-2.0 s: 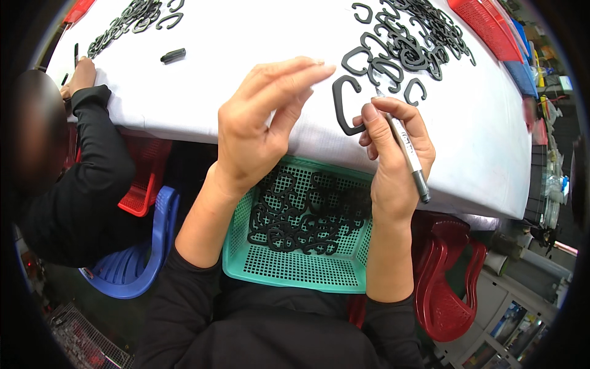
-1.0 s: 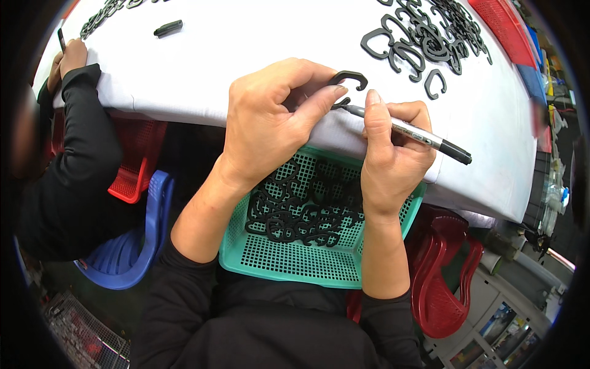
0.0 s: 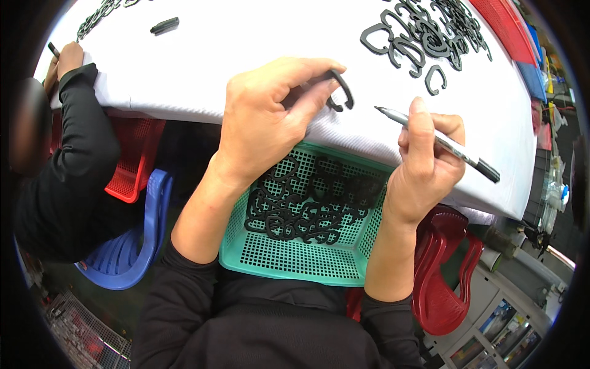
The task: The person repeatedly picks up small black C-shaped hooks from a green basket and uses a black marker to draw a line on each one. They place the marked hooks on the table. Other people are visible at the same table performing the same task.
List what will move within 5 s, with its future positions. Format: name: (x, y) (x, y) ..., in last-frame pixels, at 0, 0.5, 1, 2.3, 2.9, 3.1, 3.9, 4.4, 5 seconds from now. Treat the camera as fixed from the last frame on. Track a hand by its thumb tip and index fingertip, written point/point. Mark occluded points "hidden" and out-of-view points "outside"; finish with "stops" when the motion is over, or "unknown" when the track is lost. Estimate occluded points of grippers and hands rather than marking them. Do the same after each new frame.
silver marker pen with black end: (439, 140) (406, 121) (406, 121) (451, 122) (410, 124) (409, 123) (433, 138) (411, 125) (405, 121)
black C-shaped hook: (337, 90) (325, 101) (326, 102) hidden hidden hidden hidden hidden hidden
black C-shaped hook: (409, 52) (409, 52) (409, 52) (342, 81) (344, 87) (345, 87) (343, 87) (324, 101) (324, 101)
left hand: (320, 85)/(333, 67) (312, 91)/(332, 75) (312, 90)/(334, 75) (339, 78)/(343, 59) (341, 84)/(348, 68) (341, 83)/(348, 67) (334, 82)/(344, 64) (310, 86)/(335, 69) (313, 88)/(334, 70)
right hand: (416, 103)/(417, 126) (366, 91)/(376, 114) (367, 92)/(378, 114) (423, 86)/(414, 74) (372, 96)/(380, 109) (368, 95)/(377, 109) (401, 106)/(407, 120) (372, 96)/(379, 113) (361, 96)/(371, 112)

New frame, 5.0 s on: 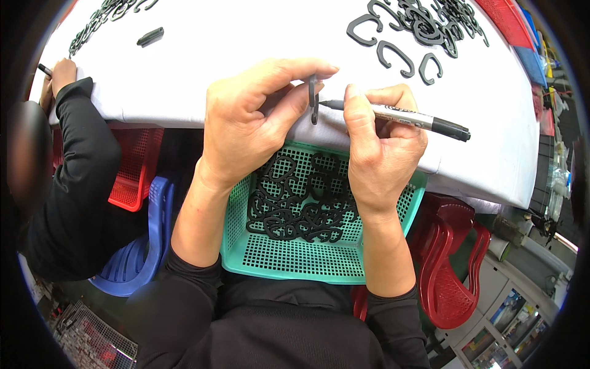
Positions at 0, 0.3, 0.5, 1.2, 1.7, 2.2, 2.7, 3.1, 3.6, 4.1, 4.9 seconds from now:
silver marker pen with black end: (396, 114) (395, 115) (428, 139) (429, 111) (419, 125) (401, 119) (399, 117) (429, 137) (402, 112) (399, 112) (407, 83)
black C-shaped hook: (313, 99) (313, 100) (317, 100) (355, 120) (332, 75) (335, 79) (336, 79) (332, 82) (313, 93) (313, 94) hidden
left hand: (299, 87)/(319, 67) (301, 87)/(321, 67) (304, 88)/(329, 70) (321, 103)/(358, 87) (322, 83)/(331, 51) (322, 86)/(336, 55) (324, 85)/(339, 55) (314, 78)/(329, 58) (304, 81)/(312, 68) (304, 82)/(312, 69) (323, 149)/(359, 130)
right hand: (349, 91)/(360, 108) (351, 92)/(362, 108) (387, 88)/(385, 88) (392, 74)/(385, 69) (381, 93)/(394, 102) (355, 91)/(370, 106) (355, 88)/(367, 104) (401, 98)/(408, 116) (357, 86)/(369, 103) (350, 85)/(366, 104) (388, 68)/(392, 51)

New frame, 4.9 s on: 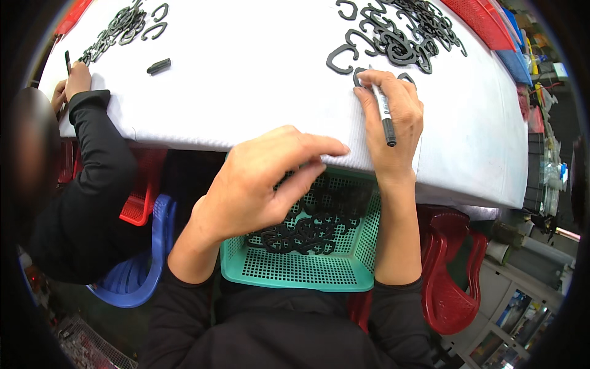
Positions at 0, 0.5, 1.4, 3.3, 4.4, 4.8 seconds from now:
silver marker pen with black end: (382, 103) (404, 116) (382, 139) (381, 130) (406, 131) (408, 137)
black C-shaped hook: (365, 79) (336, 113) (321, 103) (312, 122) (354, 120) (304, 113)
left hand: (307, 166)/(335, 149) (322, 104)/(328, 86) (317, 100)/(323, 85) (287, 112)/(317, 101) (329, 126)/(346, 94) (302, 107)/(313, 86)
right hand: (364, 92)/(366, 76) (372, 98)/(372, 85) (343, 114)/(353, 128) (342, 111)/(353, 129) (374, 105)/(377, 99) (393, 109)/(377, 105)

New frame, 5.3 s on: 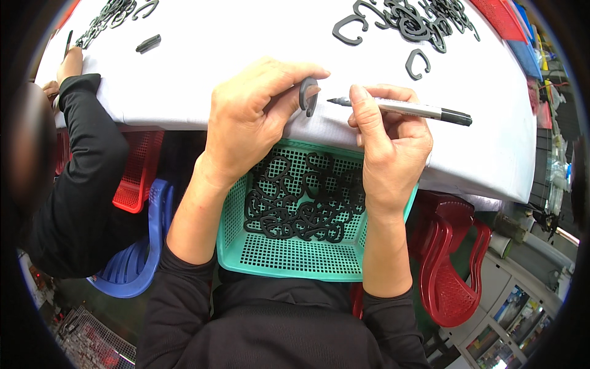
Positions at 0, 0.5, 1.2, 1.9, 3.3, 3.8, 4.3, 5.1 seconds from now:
silver marker pen with black end: (401, 107) (396, 111) (373, 105) (392, 108) (397, 117) (382, 106) (383, 106) (387, 107)
black C-shaped hook: (308, 97) (310, 102) (311, 91) (310, 93) (313, 84) (316, 79) (317, 78) (304, 96)
left hand: (301, 87)/(320, 71) (308, 95)/(321, 78) (298, 93)/(301, 81) (299, 94)/(304, 81) (310, 82)/(309, 72) (309, 84)/(306, 73) (312, 83)/(306, 73) (282, 90)/(304, 68)
right hand: (356, 91)/(361, 97) (363, 88)/(368, 89) (342, 88)/(341, 90) (368, 86)/(369, 80) (355, 90)/(366, 106) (342, 85)/(355, 100) (339, 85)/(353, 102) (346, 85)/(358, 102)

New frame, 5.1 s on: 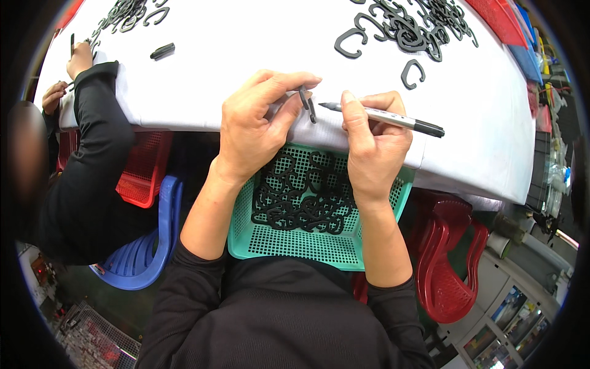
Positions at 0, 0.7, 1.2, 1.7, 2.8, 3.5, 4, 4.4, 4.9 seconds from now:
silver marker pen with black end: (383, 116) (376, 116) (461, 126) (429, 107) (383, 109) (378, 110) (410, 127) (385, 120) (382, 118)
black C-shaped hook: (413, 74) (413, 74) (413, 74) (423, 74) (307, 103) (308, 103) (319, 92) stops
left hand: (288, 98)/(309, 79) (295, 99)/(314, 80) (314, 156)/(335, 131) (306, 117)/(327, 103) (304, 96)/(312, 83) (306, 96)/(312, 81) (307, 94)/(312, 75) (311, 95)/(322, 64) (313, 95)/(323, 64)
right hand: (346, 96)/(357, 111) (336, 96)/(350, 110) (442, 89)/(450, 82) (419, 81)/(424, 79) (349, 92)/(354, 105) (343, 92)/(349, 104) (389, 100)/(388, 109) (352, 100)/(358, 107) (346, 100)/(353, 107)

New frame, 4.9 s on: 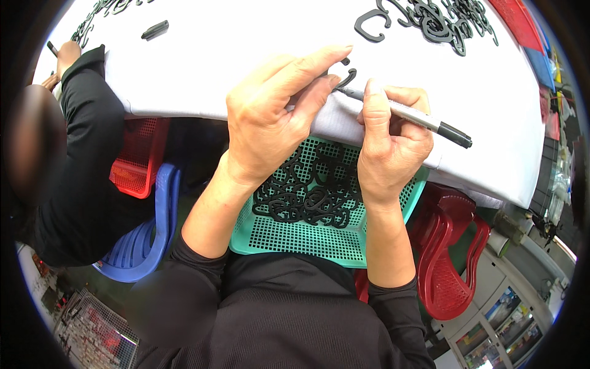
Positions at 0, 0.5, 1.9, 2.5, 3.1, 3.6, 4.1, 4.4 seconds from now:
silver marker pen with black end: (406, 113) (400, 121) (406, 119) (422, 134) (403, 114) (409, 118) (383, 57) (390, 77)
black C-shaped hook: (339, 75) (337, 81) (341, 72) (340, 75) (325, 91) (323, 93) hidden hidden
black C-shaped hook: (372, 26) (372, 26) (372, 26) (372, 26) (372, 26) (372, 26) (371, 21) (365, 38)
left hand: (328, 81)/(344, 45) (326, 86)/(332, 41) (329, 79)/(328, 61) (323, 76)/(326, 58) (314, 82)/(332, 61) (311, 84)/(330, 62) (325, 126)/(344, 111) (319, 52)/(327, 41)
right hand: (367, 88)/(374, 97) (369, 80)/(376, 69) (366, 88)/(374, 104) (395, 98)/(403, 117) (366, 87)/(375, 103) (378, 88)/(385, 99) (380, 48)/(375, 34) (360, 67)/(367, 57)

